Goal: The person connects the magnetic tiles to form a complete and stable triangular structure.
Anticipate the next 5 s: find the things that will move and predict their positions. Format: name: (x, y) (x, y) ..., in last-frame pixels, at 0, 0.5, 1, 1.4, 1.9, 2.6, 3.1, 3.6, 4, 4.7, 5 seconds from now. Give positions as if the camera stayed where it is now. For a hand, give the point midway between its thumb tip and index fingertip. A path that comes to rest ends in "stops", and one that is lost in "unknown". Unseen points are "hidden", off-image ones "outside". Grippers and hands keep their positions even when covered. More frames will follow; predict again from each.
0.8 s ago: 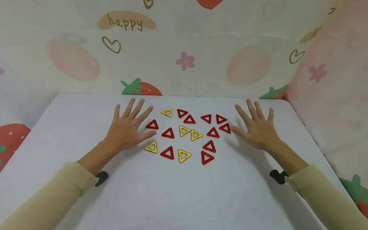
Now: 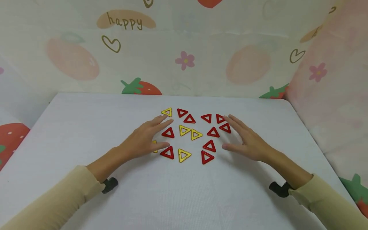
red triangular magnetic tile: (207, 157) (207, 157) (207, 157) (207, 157) (206, 157) (203, 158) (202, 159) (201, 159) stops
left hand: (170, 131) (176, 138) (180, 148) (181, 150) (182, 151) (183, 151) (184, 151) (184, 151) (186, 152) stops
right hand: (218, 130) (213, 138) (206, 148) (204, 151) (202, 152) (200, 153) (199, 153) (197, 154) stops

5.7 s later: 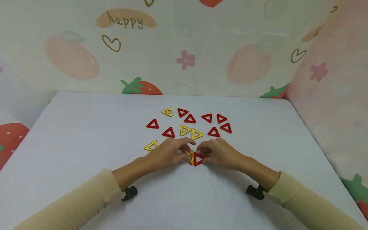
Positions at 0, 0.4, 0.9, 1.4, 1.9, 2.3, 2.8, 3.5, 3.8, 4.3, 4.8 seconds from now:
red triangular magnetic tile: (210, 141) (210, 141) (210, 141) (210, 141) (210, 141) (210, 147) (209, 147) (206, 148) (205, 150) (204, 151) (202, 153)
right hand: (196, 154) (195, 154) (194, 154) (194, 154) (205, 141) (206, 140) (206, 141) (203, 143) (202, 143) stops

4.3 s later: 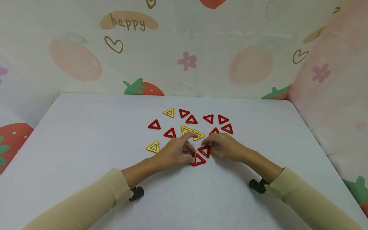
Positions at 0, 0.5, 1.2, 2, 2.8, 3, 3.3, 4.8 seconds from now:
red triangular magnetic tile: (205, 151) (203, 153) (203, 153) (203, 154) (203, 153) (202, 153) (202, 153) (199, 157)
right hand: (202, 145) (201, 145) (200, 146) (200, 146) (197, 150) (197, 150) (197, 150) (198, 156)

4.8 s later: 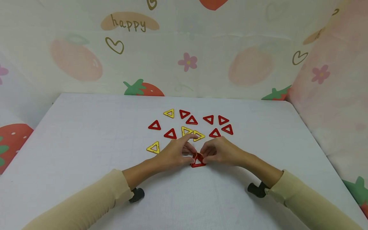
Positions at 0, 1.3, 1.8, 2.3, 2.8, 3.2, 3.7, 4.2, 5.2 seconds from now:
red triangular magnetic tile: (198, 163) (196, 159) (195, 156) stops
left hand: (194, 146) (194, 145) (192, 145) (194, 149) (191, 147) (180, 139) (172, 145) (172, 145) (177, 145)

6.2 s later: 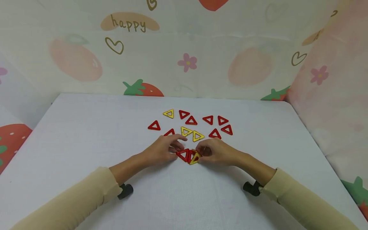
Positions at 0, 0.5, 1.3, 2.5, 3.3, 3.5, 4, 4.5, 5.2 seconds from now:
left hand: (182, 146) (182, 146) (182, 146) (185, 144) (188, 144) (189, 144) (192, 145) (191, 146) (190, 149)

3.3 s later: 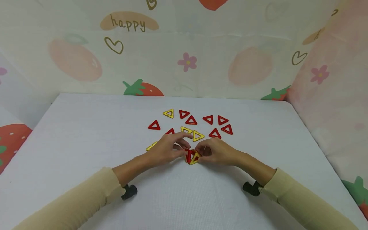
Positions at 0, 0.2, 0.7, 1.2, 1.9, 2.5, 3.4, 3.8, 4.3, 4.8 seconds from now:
red triangular magnetic tile: (195, 158) (195, 159) (195, 159) (195, 159) (194, 159) (195, 159) (194, 168) (192, 171) stops
red triangular magnetic tile: (188, 155) (189, 155) (190, 155) (190, 155) (190, 154) (190, 155) (189, 163) (188, 166) stops
left hand: (188, 144) (189, 143) (192, 145) (191, 146) (190, 149) (189, 150) (188, 159) (187, 161) stops
right hand: (194, 154) (194, 154) (194, 154) (193, 155) (193, 155) (194, 155) (193, 162) (192, 166) stops

